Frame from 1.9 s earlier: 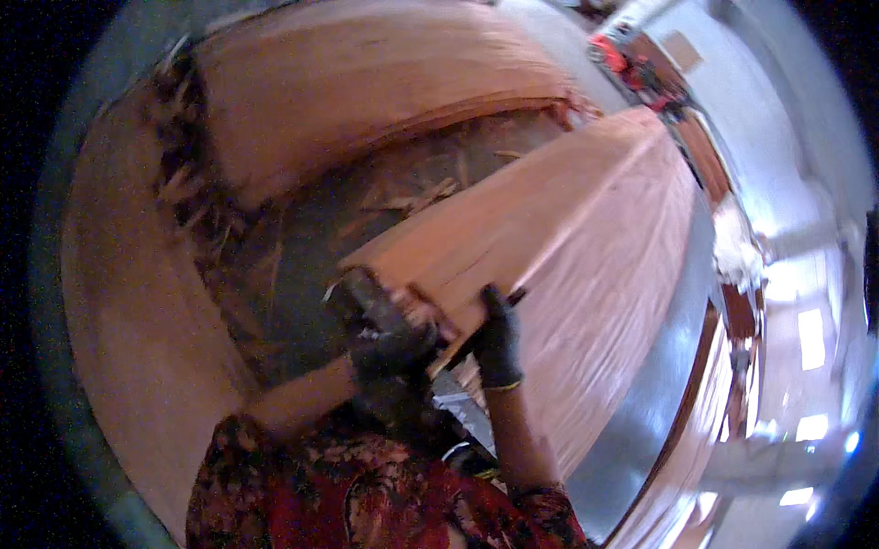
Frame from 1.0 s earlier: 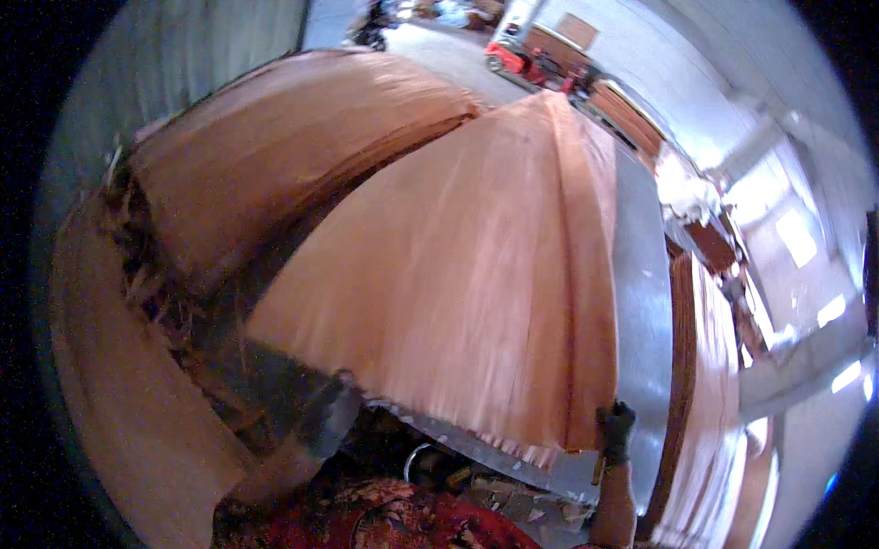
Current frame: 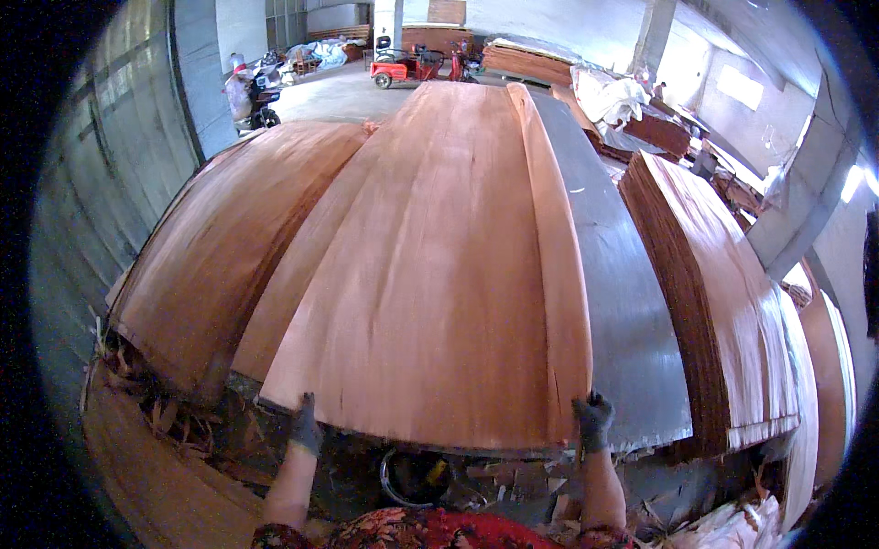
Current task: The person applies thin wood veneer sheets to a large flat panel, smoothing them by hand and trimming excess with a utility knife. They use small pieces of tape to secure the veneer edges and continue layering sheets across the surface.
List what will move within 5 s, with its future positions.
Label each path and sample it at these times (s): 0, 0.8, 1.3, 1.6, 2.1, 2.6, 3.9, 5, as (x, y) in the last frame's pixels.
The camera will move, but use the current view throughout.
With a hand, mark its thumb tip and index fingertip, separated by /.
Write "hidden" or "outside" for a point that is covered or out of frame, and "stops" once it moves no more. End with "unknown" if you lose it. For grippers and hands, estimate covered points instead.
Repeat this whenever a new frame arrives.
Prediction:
large veneer sheet: (446, 254) (474, 252) (456, 260) (480, 266) (556, 265) (537, 267) (538, 289) (538, 289)
long thin wooden stick: hidden hidden (597, 447) (603, 439) (656, 444) (685, 460) (735, 342) hidden
left hand: (303, 393)/(310, 390) (315, 397)/(311, 399) (475, 425)/(464, 390) (481, 421)/(457, 385) unknown
right hand: (576, 401)/(582, 405) (589, 434)/(589, 438) (596, 479)/(589, 469) (601, 460)/(593, 457) (653, 472)/(647, 468) (681, 517)/(680, 514) (753, 440)/(748, 436) (747, 376)/(744, 376)

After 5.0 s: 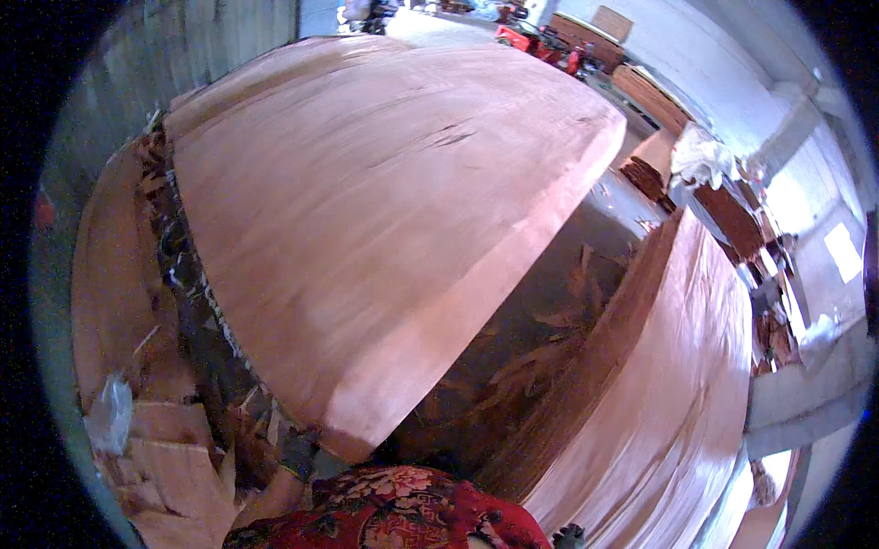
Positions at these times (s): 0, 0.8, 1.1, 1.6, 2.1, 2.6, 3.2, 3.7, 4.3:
wide veneer scrap: hidden hidden outside outside outside outside hidden hidden (189, 539)
left hand: (313, 430)/(316, 423) (365, 477)/(349, 471) (307, 493)/(303, 474) (241, 515)/(236, 503) outside outside unknown
right hand: (575, 528)/(572, 523) (442, 351)/(432, 346) (287, 522)/(261, 516) (204, 537)/(206, 531) (181, 504)/(188, 506) (203, 533)/(210, 533) (221, 534)/(233, 534) outside/(153, 534) (154, 490)/(159, 483)

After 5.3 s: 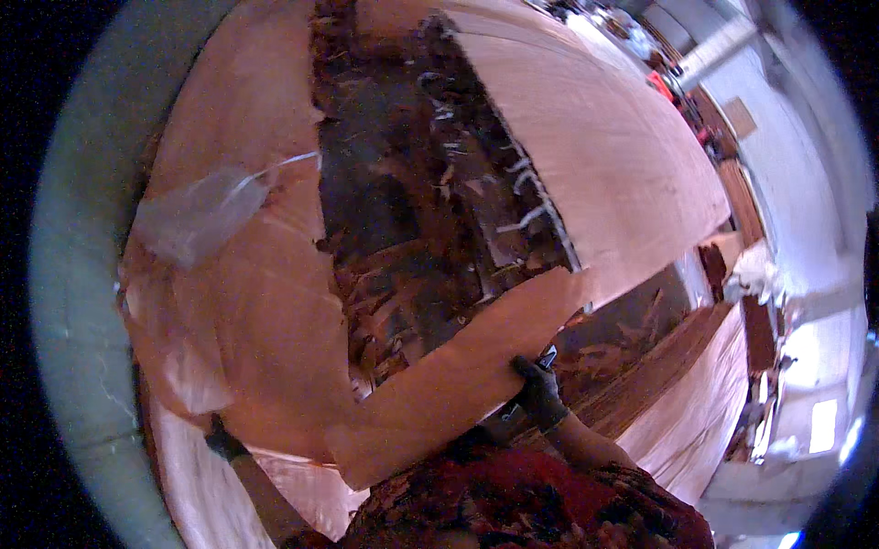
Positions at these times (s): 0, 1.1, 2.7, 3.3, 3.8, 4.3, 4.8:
wide veneer scrap: (460, 377) (670, 409) (757, 272) (743, 232) (690, 192) (695, 200) (716, 186)
long narrow veneer strip: (192, 364) (618, 84) hidden (707, 159) stops
black utility knife: (533, 377) (682, 450) (753, 274) (755, 244) (735, 228) (724, 218) (727, 187)
left hand: (215, 409)/(210, 413) (588, 156)/(601, 132) (729, 263)/(737, 238) (738, 226)/(734, 225) (691, 195)/(686, 197) (698, 206)/(697, 204) (710, 185)/(706, 184)
right hand: (516, 361)/(514, 348) (697, 441)/(692, 434) (754, 268)/(754, 269) (755, 241)/(754, 239) (735, 222)/(730, 220) (719, 215)/(722, 205) (726, 187)/(726, 185)

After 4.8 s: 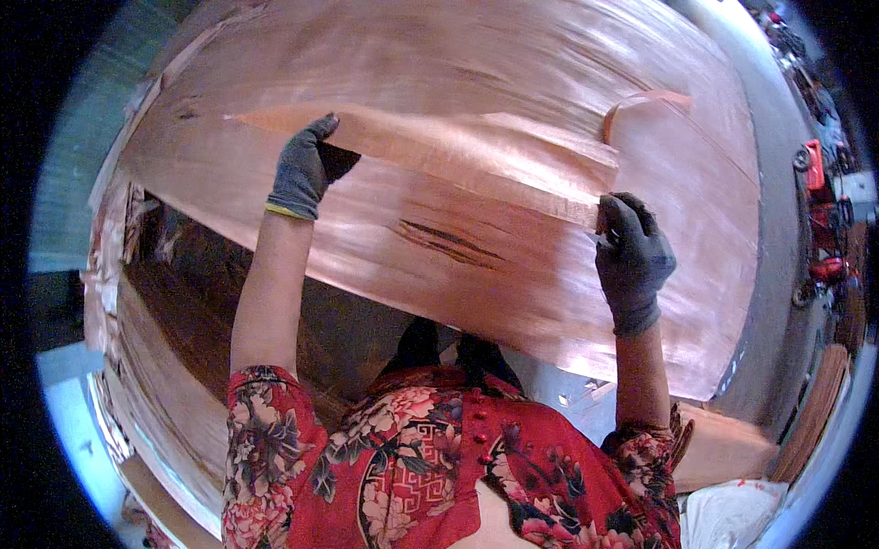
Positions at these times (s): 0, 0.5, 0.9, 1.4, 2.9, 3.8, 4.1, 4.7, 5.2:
wide veneer scrap: (460, 154) (421, 203) (428, 196) (433, 191) (453, 140) (414, 191) stops
black utility knife: (611, 226) (537, 285) (512, 290) (506, 289) (633, 188) (563, 291) (588, 342) (525, 259) (467, 242)
small pointed veneer sliver: (632, 103) (577, 90) (560, 89) (551, 86) (579, 70) (511, 150) (509, 158) (505, 165) hidden
left hand: (325, 118)/(338, 116) (333, 207)/(328, 219) (336, 211)/(333, 222) (388, 208)/(359, 173) (354, 111)/(351, 105) (356, 212)/(367, 193) (361, 223)/(366, 200) (394, 251)/(372, 190) (390, 250)/(376, 195)
right hand: (606, 220)/(607, 212) (518, 277)/(521, 270) (506, 243)/(499, 250) (497, 254)/(496, 252) (610, 156)/(622, 160) (548, 306)/(544, 289) (578, 348)/(573, 329) (523, 263)/(531, 253) (672, 375)/(680, 364)

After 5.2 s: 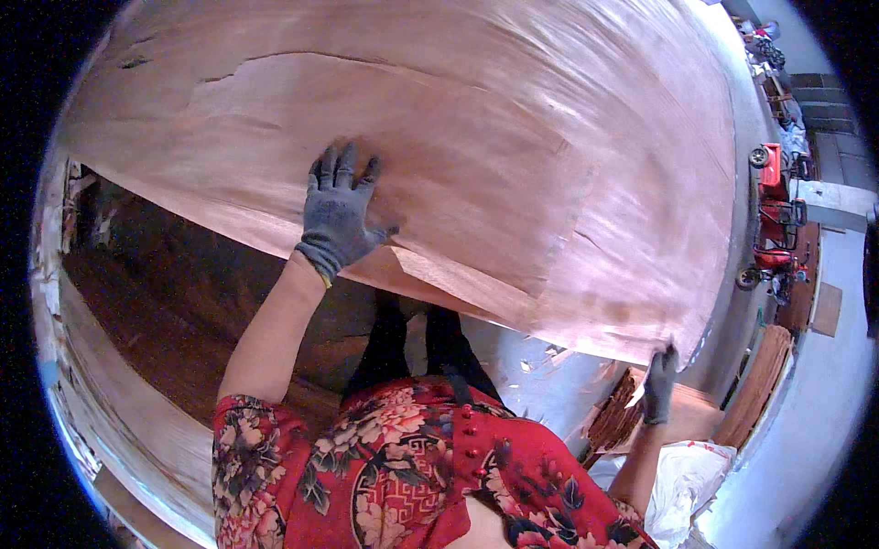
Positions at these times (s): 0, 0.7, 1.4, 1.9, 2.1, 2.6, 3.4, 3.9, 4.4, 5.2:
wide veneer scrap: (405, 158) (405, 158) (405, 158) (405, 158) (405, 158) (405, 158) (405, 158) (405, 158) (405, 158) (339, 110)
black utility knife: (481, 218) (384, 188) (425, 230) (491, 270) (532, 266) (586, 238) (435, 162) (537, 251) (554, 289) (459, 204)
left hand: (390, 223)/(377, 156) (375, 185)/(355, 146) (379, 192)/(353, 143) (395, 214)/(342, 144) (388, 213)/(340, 144) (400, 210)/(344, 143) (408, 208)/(361, 143) (399, 208)/(355, 141) (394, 207)/(355, 142) (379, 110)/(374, 32)
right hand: (659, 349)/(663, 338) (385, 199)/(399, 192) (438, 250)/(446, 244) (504, 285)/(504, 277) (520, 274)/(521, 271) (586, 244)/(581, 238) (449, 170)/(451, 166) (545, 266)/(549, 259) (554, 302)/(561, 297) (453, 212)/(456, 188)

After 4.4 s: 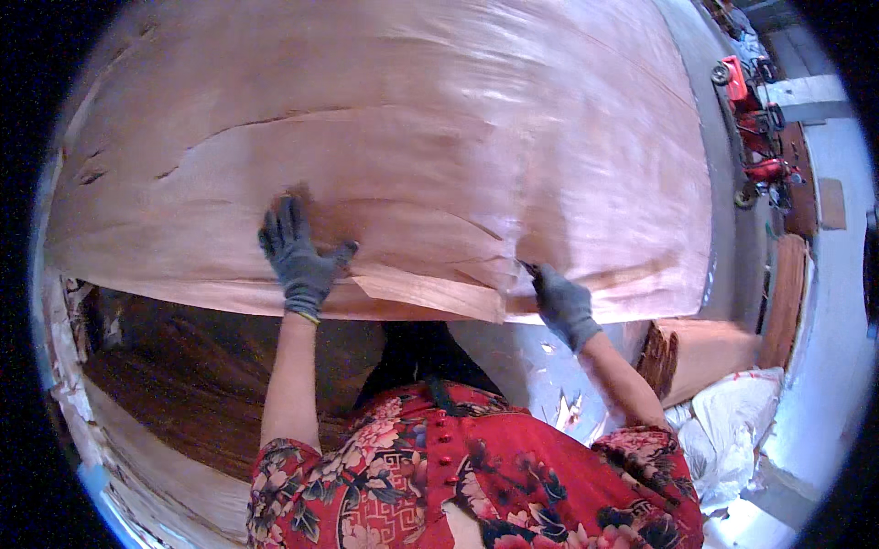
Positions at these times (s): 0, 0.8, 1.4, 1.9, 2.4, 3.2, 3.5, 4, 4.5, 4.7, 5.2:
wide veneer scrap: (364, 199) (281, 166) (203, 114) (133, 262) stops
black utility knife: (533, 273) (411, 220) (415, 217) (405, 214) (413, 195) (437, 213) (445, 220) stops
left hand: (354, 241)/(297, 194) (310, 156)/(281, 87) (167, 147)/(160, 120) (366, 281)/(372, 224) (339, 271)/(354, 218) (503, 264)/(516, 213) (580, 292)/(612, 250) (665, 261)/(686, 229) (647, 238)/(665, 213) (650, 245)/(661, 218) (672, 254)/(686, 229)
right hand: (538, 285)/(544, 279) (410, 229)/(406, 205) (412, 228)/(413, 220) (400, 227)/(413, 222) (410, 211)/(428, 179) (567, 405)/(574, 400) (602, 397)/(605, 391) (647, 402)/(645, 400) (678, 361)/(675, 361) (707, 306)/(704, 305) (680, 205)/(683, 185)

